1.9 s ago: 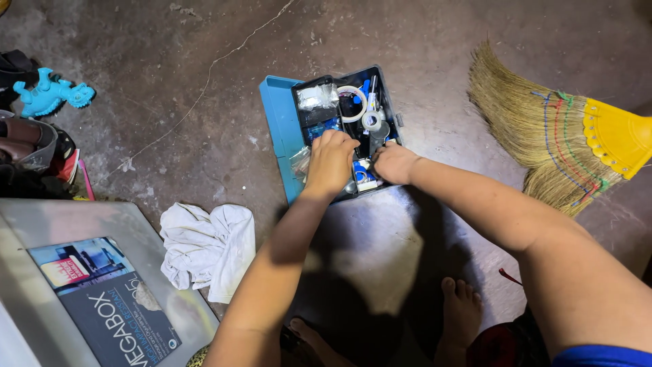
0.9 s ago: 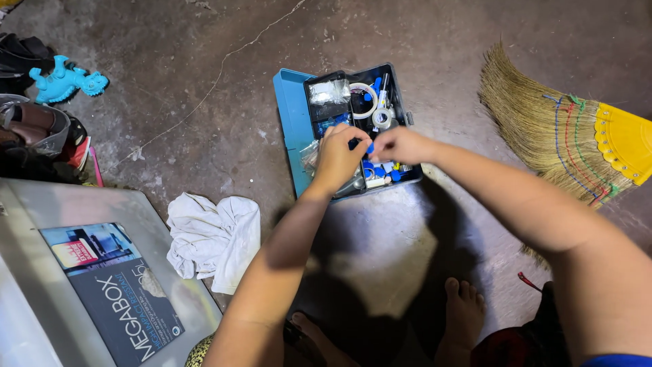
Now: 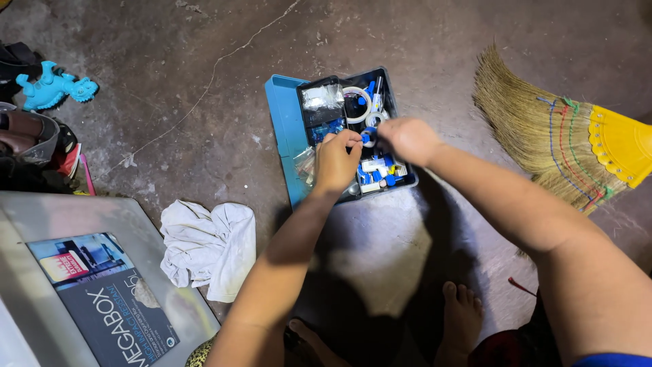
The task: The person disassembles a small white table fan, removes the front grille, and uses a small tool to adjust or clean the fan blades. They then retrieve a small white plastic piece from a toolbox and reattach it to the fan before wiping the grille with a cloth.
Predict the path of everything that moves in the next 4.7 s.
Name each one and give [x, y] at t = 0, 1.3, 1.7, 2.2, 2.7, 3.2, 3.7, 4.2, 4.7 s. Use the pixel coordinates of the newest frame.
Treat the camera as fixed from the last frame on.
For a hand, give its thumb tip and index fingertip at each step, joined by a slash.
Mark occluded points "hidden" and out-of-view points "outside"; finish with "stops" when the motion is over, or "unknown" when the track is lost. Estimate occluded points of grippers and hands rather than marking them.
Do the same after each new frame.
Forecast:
small blue plastic piece: hidden hidden hidden hidden hidden hidden hidden [373, 163] [378, 129]
left hand: [359, 144]/[359, 138] [359, 146]/[359, 141] [360, 140]/[356, 136] [371, 136]/[370, 127] [375, 139]/[373, 133] [364, 135]/[359, 129] [365, 139]/[359, 134] [363, 143]/[358, 137] [348, 133]/[354, 130]
right hand: [383, 146]/[383, 140] [377, 155]/[371, 143] [378, 150]/[370, 143] [380, 141]/[372, 132] [383, 136]/[373, 126] [387, 142]/[375, 128] [392, 185]/[393, 184] [378, 169]/[369, 164] [389, 126]/[377, 125]

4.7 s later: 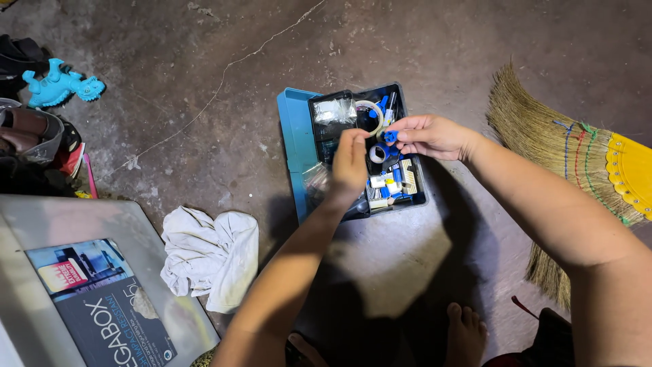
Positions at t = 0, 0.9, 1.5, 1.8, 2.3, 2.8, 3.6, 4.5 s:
large white tape roll: [367, 118] [367, 118] [367, 118] [381, 113] [379, 113] [376, 114] [376, 114] [409, 113]
flat black case: hidden hidden [381, 151] [381, 151] [381, 151] [381, 151] hidden [381, 118]
small white tape roll: [378, 154] [384, 168] [382, 180] hidden hidden hidden hidden hidden
small blue plastic piece: [390, 137] [359, 138] [359, 137] [359, 133] hidden hidden [346, 140] [343, 143]
flat dark metal plate: hidden hidden hidden [393, 145] [385, 106] [345, 132] [376, 173] [376, 173]
left hand: [360, 139]/[367, 136] [352, 136]/[359, 131] [353, 136]/[356, 130] [354, 132]/[357, 126] [346, 121]/[348, 115] [348, 123]/[348, 118] [355, 132]/[356, 126] [353, 132]/[354, 128]
right hand: [402, 134]/[389, 132] [401, 168]/[385, 156] [393, 165]/[388, 161] [401, 131]/[398, 127] [388, 122]/[382, 125] [353, 168]/[355, 168] [377, 162]/[378, 158] [392, 150]/[390, 139]

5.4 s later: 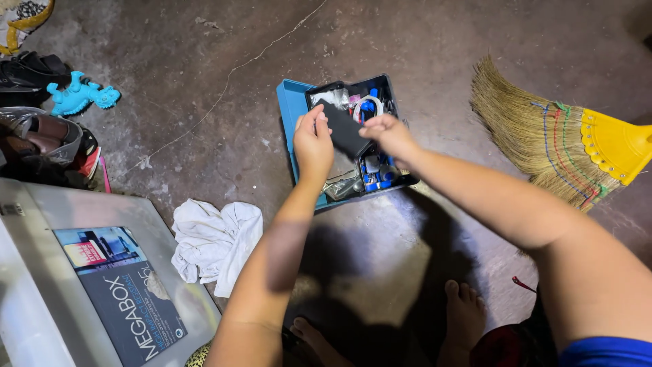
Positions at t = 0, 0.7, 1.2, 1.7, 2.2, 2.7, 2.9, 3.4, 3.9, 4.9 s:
blue and black toolbox: [346, 142] [343, 140] [350, 130] [366, 135] stops
large white tape roll: [368, 110] [368, 110] [368, 110] [383, 174] [337, 200] [329, 176] [333, 173] [340, 172] stops
flat black case: [343, 129] [321, 137] [333, 118] [367, 115] stops
left hand: [321, 114]/[323, 106] [308, 138]/[310, 127] [325, 158]/[324, 149] [354, 185]/[354, 179] [358, 196]/[355, 188] [346, 176]/[343, 175] [347, 177]/[342, 172] stops
right hand: [363, 132]/[365, 125] [405, 121]/[392, 121] [397, 176]/[401, 162] [404, 172]/[397, 160] [373, 196]/[364, 185] [374, 181]/[377, 166] [372, 183]/[370, 166] [391, 169]/[397, 152] [372, 189]/[366, 158] [405, 158]/[409, 156]

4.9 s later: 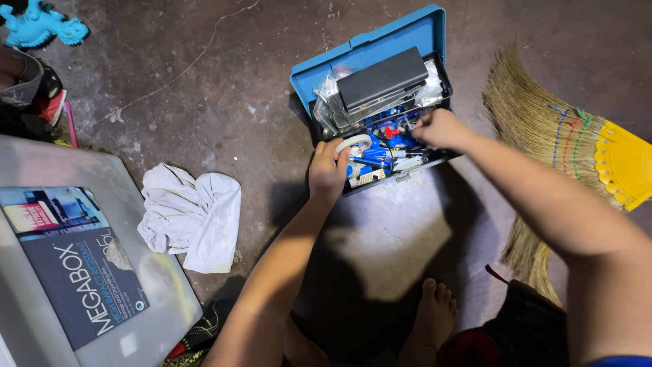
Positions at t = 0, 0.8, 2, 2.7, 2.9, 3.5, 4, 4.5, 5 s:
small thin wire tie: [413, 125] [404, 137] [408, 124] [440, 76] [514, 45] hidden hidden hidden hidden
left hand: [349, 152]/[342, 141] [397, 144]/[397, 139] [395, 150]/[391, 130] [403, 100]/[404, 66] [508, 59]/[516, 23] unknown
right hand: [412, 139]/[416, 137] [412, 143]/[409, 148] [418, 119]/[414, 119] [459, 70]/[454, 74] [529, 46]/[519, 50] unknown

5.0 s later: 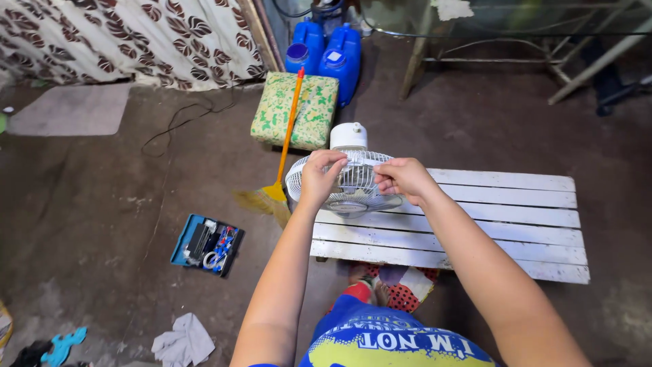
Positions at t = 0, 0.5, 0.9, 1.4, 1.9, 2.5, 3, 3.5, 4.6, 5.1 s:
small thin wire tie: [371, 167] [366, 161] [364, 161] [357, 162] [357, 162] [362, 156] stops
left hand: [344, 162]/[344, 157] [345, 160]/[343, 156] [347, 160]/[344, 156] [345, 158]/[344, 156] [346, 159]/[345, 157] [347, 161]/[345, 155] [364, 171]/[361, 154] [363, 170]/[361, 160] stops
right hand: [377, 167]/[376, 173] [374, 158]/[375, 164] [372, 158]/[372, 165] [366, 159]/[369, 165] [364, 160]/[366, 164] [371, 159]/[373, 160] [377, 166]/[366, 154] [372, 168]/[365, 159] [376, 167]/[369, 161] [369, 164]/[370, 159]

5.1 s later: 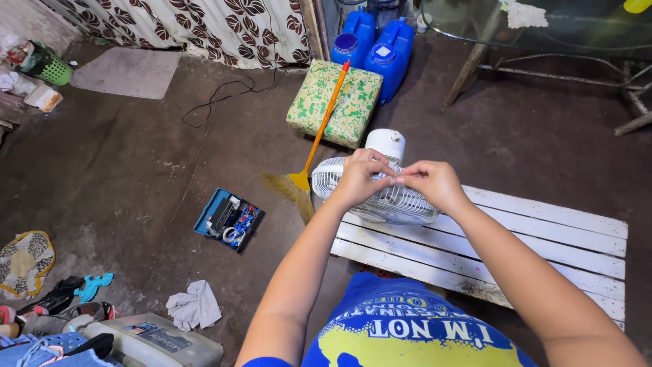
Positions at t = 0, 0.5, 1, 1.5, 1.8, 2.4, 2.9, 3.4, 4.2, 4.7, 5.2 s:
small thin wire tie: [397, 177] [393, 180] [398, 179] [409, 170] [405, 173] [400, 178] [400, 175] [400, 177] [410, 177] stops
left hand: [394, 185]/[392, 178] [383, 188]/[384, 168] [398, 192]/[398, 175] [402, 189]/[405, 169] [402, 188]/[404, 169] [397, 193]/[398, 173] stops
right hand: [401, 181]/[403, 176] [399, 186]/[401, 182] [408, 189]/[399, 179] [413, 175]/[412, 165] [406, 178]/[406, 172] [403, 190]/[400, 185] [408, 181]/[404, 175] [406, 188]/[402, 184] [422, 176]/[413, 191] [419, 177]/[416, 186] [411, 182]/[412, 186]

